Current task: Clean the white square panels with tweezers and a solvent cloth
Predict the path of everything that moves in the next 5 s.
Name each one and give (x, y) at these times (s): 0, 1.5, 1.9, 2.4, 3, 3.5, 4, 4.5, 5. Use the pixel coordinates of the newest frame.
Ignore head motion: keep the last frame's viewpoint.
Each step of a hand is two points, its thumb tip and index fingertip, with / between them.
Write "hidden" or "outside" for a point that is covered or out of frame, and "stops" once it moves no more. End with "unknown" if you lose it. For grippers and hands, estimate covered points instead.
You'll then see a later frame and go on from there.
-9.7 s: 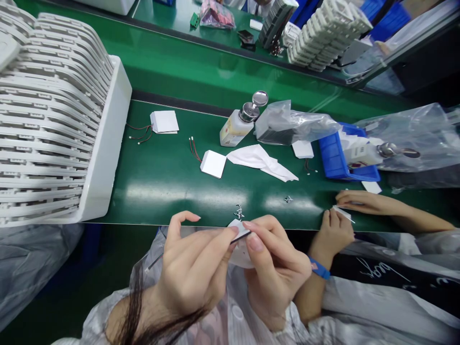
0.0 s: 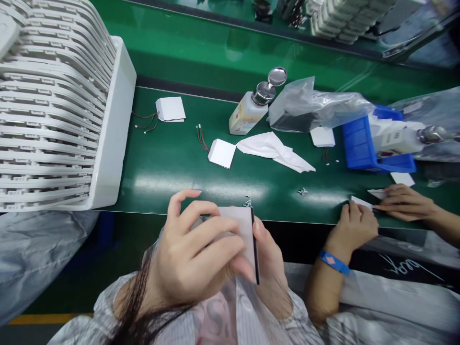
white square panel with black edge and wire: (236, 240) (232, 220) (231, 211) (230, 211) (231, 210) (231, 209) (231, 208) (232, 207) (234, 207)
left hand: (247, 243)/(237, 254) (235, 238)/(234, 249) (220, 235)/(224, 243) (221, 234)/(223, 243) (220, 232)/(225, 241) (223, 232)/(225, 242) (223, 230)/(227, 240) (226, 229)/(230, 240) (227, 228)/(233, 238)

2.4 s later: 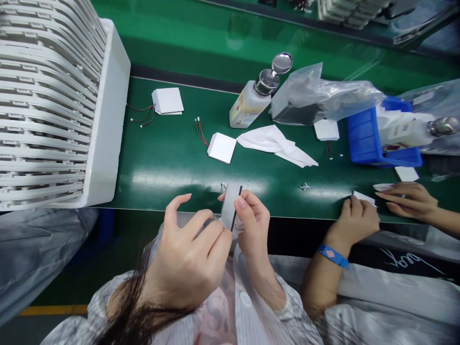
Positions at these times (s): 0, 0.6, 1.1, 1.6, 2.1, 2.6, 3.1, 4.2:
left hand: (220, 232)/(222, 241) (219, 230)/(224, 239) (222, 230)/(224, 241) (223, 228)/(226, 238) (225, 227)/(229, 238) (226, 226)/(232, 236) stops

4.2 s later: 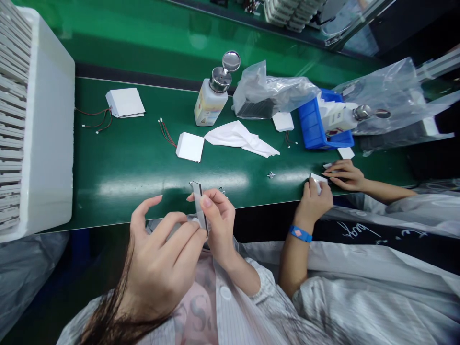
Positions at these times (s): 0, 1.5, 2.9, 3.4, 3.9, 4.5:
white square panel with black edge and wire: (199, 206) (193, 211) (202, 217) (198, 218) (195, 219) (207, 212)
left hand: (194, 231)/(201, 241) (206, 236)/(205, 252) (227, 251)/(201, 240) (217, 233)/(203, 238) (196, 226)/(196, 241) (188, 218)/(190, 235)
right hand: (200, 196)/(198, 205) (201, 200)/(195, 218) unknown

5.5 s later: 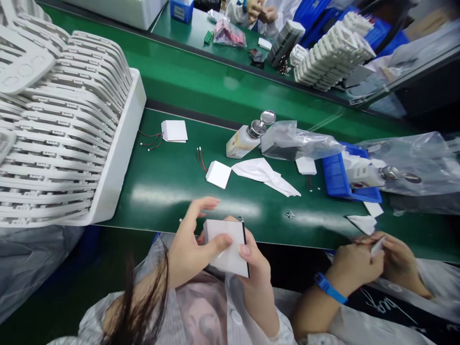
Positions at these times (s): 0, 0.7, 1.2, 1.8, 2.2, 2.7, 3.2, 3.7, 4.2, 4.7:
white square panel with black edge and wire: (227, 246) (230, 210) (211, 188) (219, 176) (214, 171) stops
white cleaning cloth: hidden (249, 179) (264, 174) (272, 143) (265, 135) (263, 137) (264, 132) (267, 132) (271, 139) (268, 147)
left hand: (233, 232)/(224, 213) (244, 208)/(236, 209) (222, 177)/(212, 185) (229, 165)/(219, 172) (223, 160)/(212, 170) (221, 162)/(212, 170) stops
right hand: (234, 242)/(219, 232) (248, 170)/(239, 168) (303, 153)/(293, 161) (269, 131)/(264, 140) (265, 134)/(256, 130) (262, 128)/(255, 133) (259, 123)/(255, 131) (257, 125)/(255, 132) (270, 113)/(268, 120) (268, 123)/(266, 125)

